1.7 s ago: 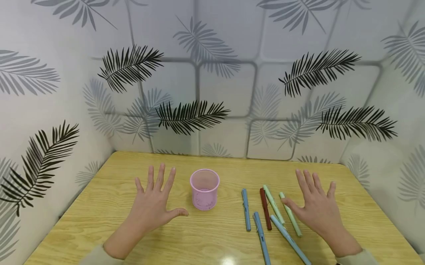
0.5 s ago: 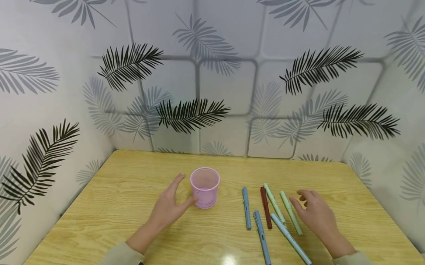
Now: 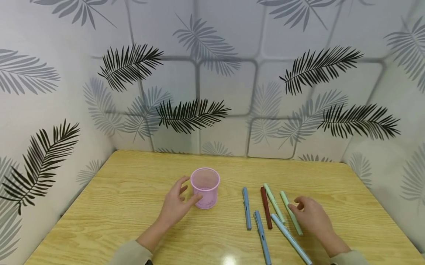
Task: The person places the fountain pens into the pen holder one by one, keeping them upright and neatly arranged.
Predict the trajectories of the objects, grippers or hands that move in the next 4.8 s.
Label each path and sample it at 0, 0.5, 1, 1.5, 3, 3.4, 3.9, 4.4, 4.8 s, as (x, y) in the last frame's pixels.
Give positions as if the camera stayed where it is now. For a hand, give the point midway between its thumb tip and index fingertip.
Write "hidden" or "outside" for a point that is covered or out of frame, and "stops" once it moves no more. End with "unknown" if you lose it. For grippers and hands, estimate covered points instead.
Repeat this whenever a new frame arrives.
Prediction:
light green fountain pen: (292, 213) (292, 213) (291, 214) (291, 212) (291, 200) (289, 196) (280, 189) (270, 183) (263, 180)
right hand: (286, 198) (286, 201) (286, 202) (283, 205) (284, 193) (282, 188) (275, 184) (266, 178) (259, 176)

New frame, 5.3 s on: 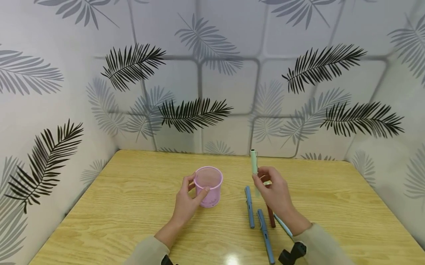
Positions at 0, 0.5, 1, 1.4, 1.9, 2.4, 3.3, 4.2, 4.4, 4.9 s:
light green fountain pen: (255, 174) (244, 169) (227, 161) (220, 159) (221, 164) (218, 166) (209, 187) stops
right hand: (253, 171) (243, 167) (227, 159) (221, 158) (221, 161) (219, 164) (226, 175) (243, 177) (250, 176) (264, 177)

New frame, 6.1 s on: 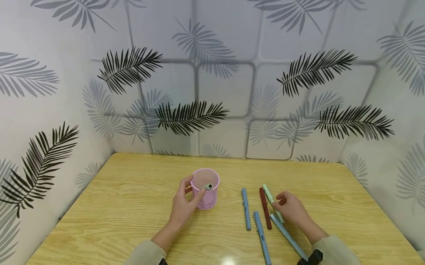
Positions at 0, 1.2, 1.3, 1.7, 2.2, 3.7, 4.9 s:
light green fountain pen: (273, 203) (273, 204) (273, 203) (274, 203) (276, 202) (267, 181) (244, 162)
right hand: (270, 196) (269, 199) (269, 199) (270, 199) (272, 198) (262, 179) (240, 163)

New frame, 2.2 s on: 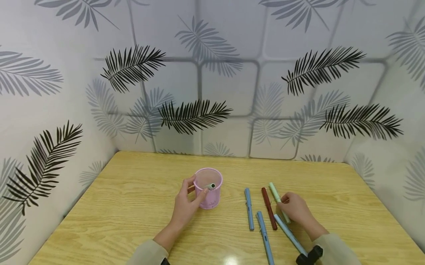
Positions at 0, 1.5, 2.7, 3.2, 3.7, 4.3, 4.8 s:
light green fountain pen: (280, 202) (270, 181) (247, 162) (237, 157) (228, 156) (221, 162) (220, 169)
right hand: (276, 198) (266, 179) (244, 163) (235, 159) (226, 158) (222, 162) (221, 167)

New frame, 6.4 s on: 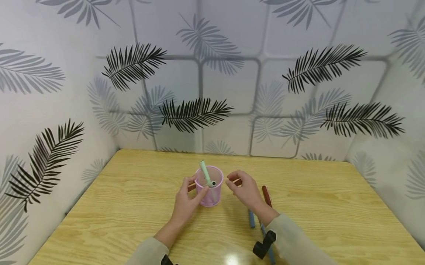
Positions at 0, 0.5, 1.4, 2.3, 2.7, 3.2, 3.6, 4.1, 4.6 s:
right hand: (227, 176) (231, 179) (247, 185) (267, 195) (273, 201) (278, 211) (279, 217) (280, 223) (282, 223)

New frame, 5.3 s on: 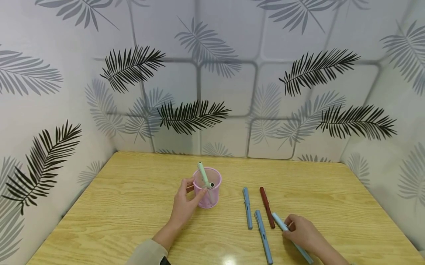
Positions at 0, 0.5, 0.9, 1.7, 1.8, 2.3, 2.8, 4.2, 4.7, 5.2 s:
light blue fountain pen: (292, 238) (290, 233) (286, 225) (274, 213) (272, 211) (261, 204) (251, 197) (228, 166) (221, 161) (216, 166)
right hand: (279, 223) (278, 217) (274, 210) (265, 198) (263, 197) (254, 191) (245, 184) (226, 158) (221, 152) (217, 158)

